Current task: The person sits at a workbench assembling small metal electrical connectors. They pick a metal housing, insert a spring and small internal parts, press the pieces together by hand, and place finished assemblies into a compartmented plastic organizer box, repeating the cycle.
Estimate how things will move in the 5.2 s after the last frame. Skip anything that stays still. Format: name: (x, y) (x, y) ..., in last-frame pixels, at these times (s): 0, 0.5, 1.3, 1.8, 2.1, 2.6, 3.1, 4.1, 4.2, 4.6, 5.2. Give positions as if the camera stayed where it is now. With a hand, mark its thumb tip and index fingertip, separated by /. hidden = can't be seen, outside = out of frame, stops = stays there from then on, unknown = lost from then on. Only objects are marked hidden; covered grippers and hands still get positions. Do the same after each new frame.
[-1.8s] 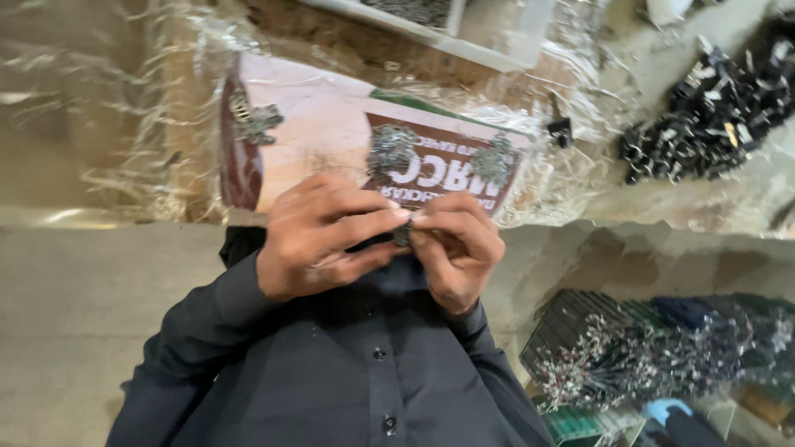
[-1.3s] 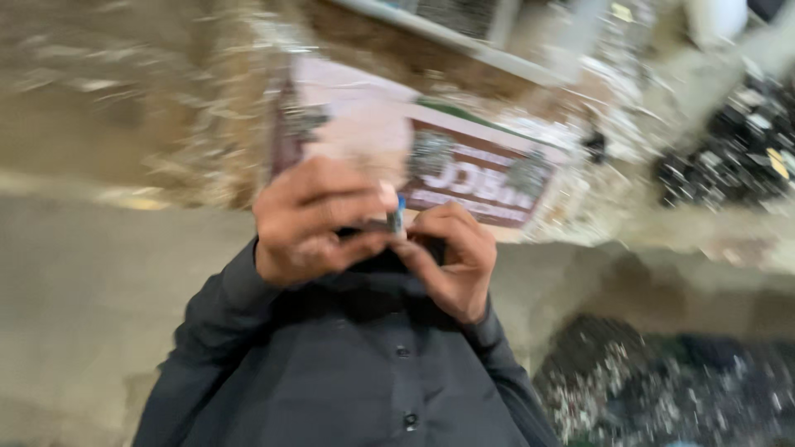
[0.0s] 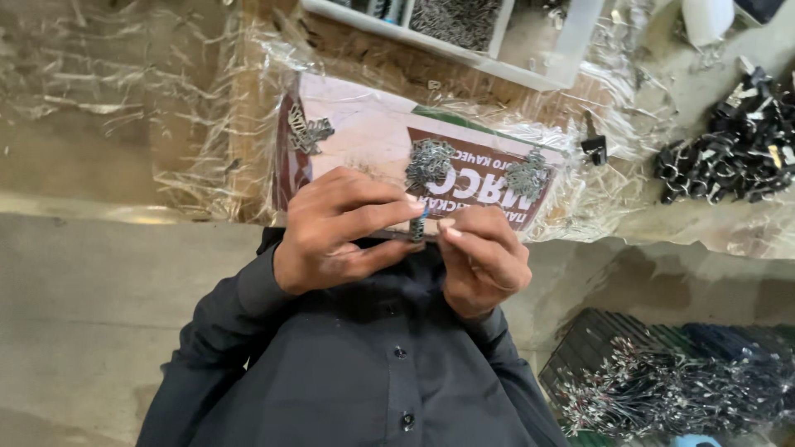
metal lock cylinder with blue cap: (417, 227) (425, 227) (440, 238) (441, 239) (452, 247) (457, 255) (448, 249) (236, 184) (253, 184) (352, 202) (389, 220)
left hand: (410, 242)/(414, 205) (414, 242)/(425, 211) (433, 255)/(444, 222) (435, 257)/(443, 222) (442, 264)/(456, 230) (447, 275)/(456, 238) (439, 264)/(451, 231) (259, 195)/(204, 169) (273, 196)/(224, 170) (354, 218)/(336, 182) (386, 240)/(378, 199)
right hand: (435, 230)/(450, 229) (433, 232)/(439, 225) (442, 234)/(497, 200) (441, 245)/(475, 217) (460, 268)/(470, 263) (455, 252)/(470, 236) (452, 256)/(460, 248) (314, 216)/(336, 137) (313, 217)/(342, 135) (383, 245)/(391, 236) (399, 224)/(414, 216)

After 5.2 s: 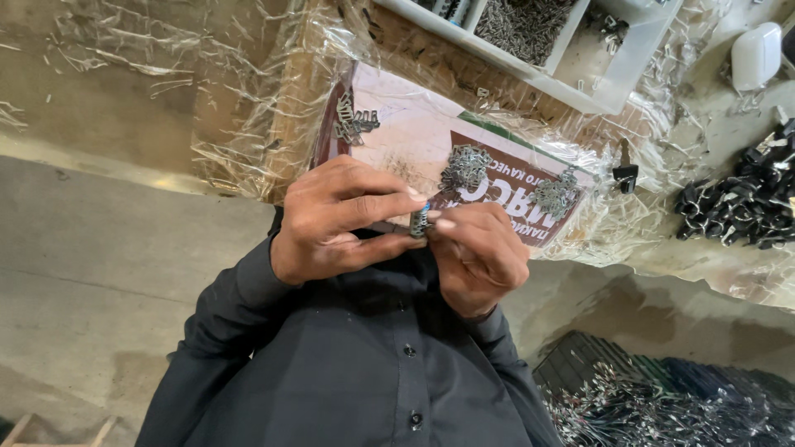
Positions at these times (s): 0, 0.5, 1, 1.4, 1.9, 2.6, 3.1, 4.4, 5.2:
metal lock cylinder with blue cap: (420, 220) (423, 226) (316, 178) (353, 187) (420, 223) (427, 222) (453, 222) (476, 219) (462, 219)
black-headed keys on a ring: (625, 175) (625, 175) (625, 175) (625, 175) (625, 175) (625, 175) (625, 175) (532, 234) (490, 222)
left hand: (412, 239)/(414, 198) (420, 236)/(430, 208) (330, 199)/(300, 156) (361, 207)/(339, 163) (414, 242)/(416, 202) (418, 236)/(433, 204) (442, 247)/(465, 225) (459, 226)/(478, 211) (447, 222)/(464, 203)
right hand: (424, 224)/(444, 219) (432, 242)/(436, 225) (358, 196)/(380, 140) (386, 224)/(395, 195) (436, 234)/(443, 227) (440, 225)/(449, 218) (449, 235)/(465, 217) (520, 234)/(535, 213) (481, 227)/(488, 209)

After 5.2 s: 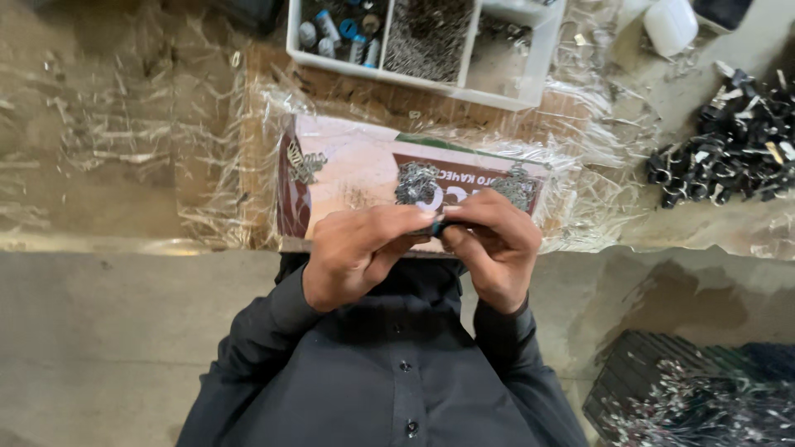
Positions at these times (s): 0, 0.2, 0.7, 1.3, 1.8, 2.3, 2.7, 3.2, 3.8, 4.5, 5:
second set of black-headed keys on a ring: hidden hidden hidden hidden hidden hidden hidden (696, 189) (568, 148) (567, 141) (567, 141)
left hand: (413, 235)/(418, 214) (370, 219)/(360, 203) (341, 198)/(324, 173) (294, 219)/(267, 192) (361, 221)/(347, 194) (489, 217)/(516, 158) (464, 204)/(484, 144) (367, 165)/(345, 79) outside (513, 396)/(582, 360) (348, 45)/(326, 20)
right hand: (451, 234)/(453, 216) (452, 238)/(446, 222) (536, 211)/(567, 172) (542, 269)/(552, 262) (446, 239)/(512, 191) (442, 236)/(502, 198) (522, 216)/(580, 193) (681, 188)/(697, 182) (565, 138)/(575, 130) (575, 152)/(593, 139) (521, 154)/(539, 133)

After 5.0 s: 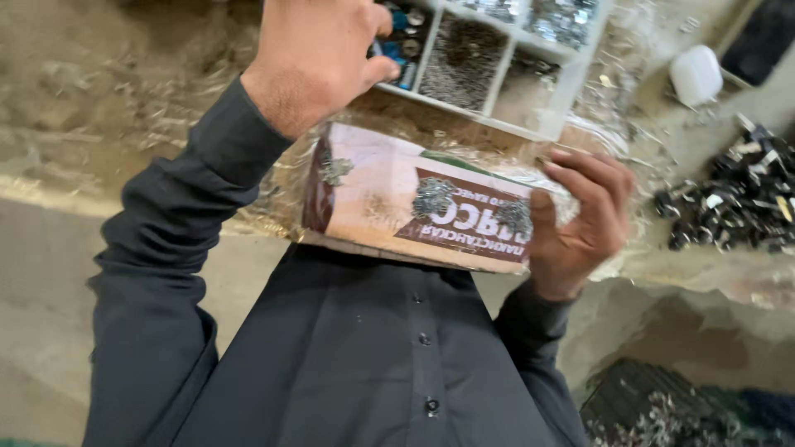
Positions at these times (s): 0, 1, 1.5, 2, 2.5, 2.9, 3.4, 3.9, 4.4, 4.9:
second metal lock cylinder with blue cap: hidden (498, 202) (488, 172) (465, 81) (464, 61) (461, 65) (468, 68) (465, 71) (462, 67) (459, 60)
left hand: (388, 63)/(371, 39) (479, 219)/(508, 188) (486, 185)/(506, 151) (464, 109)/(468, 54) (457, 84)/(462, 30) (448, 84)/(464, 31) (454, 91)/(469, 38) (450, 94)/(465, 40) (453, 88)/(463, 35) (452, 85)/(457, 28)
right hand: (533, 186)/(553, 168) (479, 222)/(504, 179) (475, 190)/(498, 153) (502, 105)/(523, 70) (488, 53)/(497, 44) (474, 74)/(478, 64) (478, 72)/(481, 72) (475, 75)/(478, 73) (467, 49)/(475, 44) (479, 68)/(475, 67)

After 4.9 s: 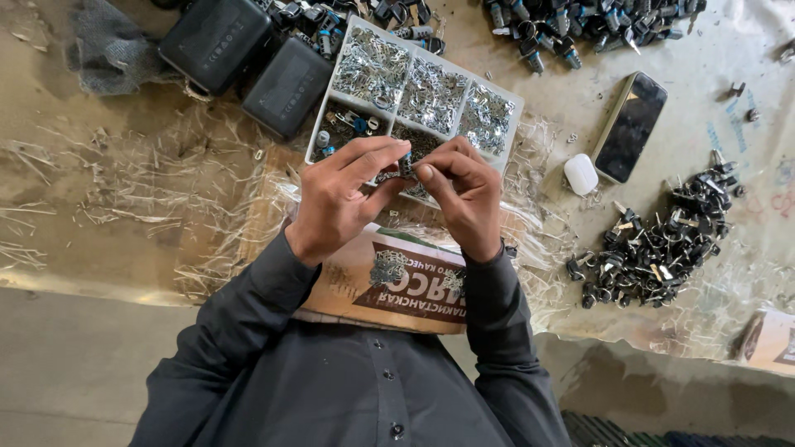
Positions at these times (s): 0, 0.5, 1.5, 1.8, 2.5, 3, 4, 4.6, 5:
right hand: (421, 170)/(419, 168) (419, 172)/(421, 170) (420, 177)/(425, 175) (425, 155)/(432, 146) (432, 148)/(434, 148) (423, 169)/(423, 160) (426, 158)/(425, 164) (426, 159)/(424, 159) (431, 161)/(427, 165)

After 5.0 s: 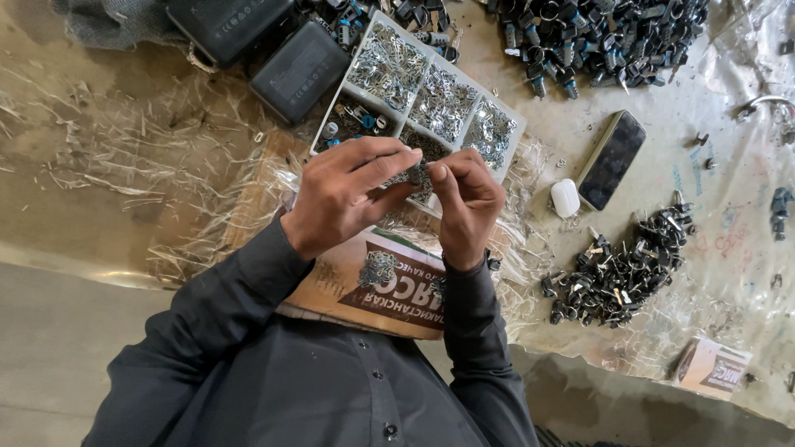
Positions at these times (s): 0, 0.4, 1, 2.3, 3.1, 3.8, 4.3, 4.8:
second metal lock cylinder with blue cap: (416, 173) (416, 174) (418, 175) (406, 198) (402, 200) (404, 203) (411, 206) (406, 225)
left hand: (408, 189)/(416, 154) (411, 188)/(416, 153) (410, 190)/(417, 157) (414, 216)/(417, 186) (410, 214)/(417, 187) (411, 212)/(415, 187) (412, 225)/(409, 192) (410, 245)/(407, 212)
right hand: (433, 167)/(428, 171) (429, 168)/(425, 169) (434, 170)/(431, 172) (419, 208)/(426, 185) (415, 210)/(424, 190) (427, 207)/(433, 206) (443, 187)/(447, 184) (565, 324)/(556, 313)

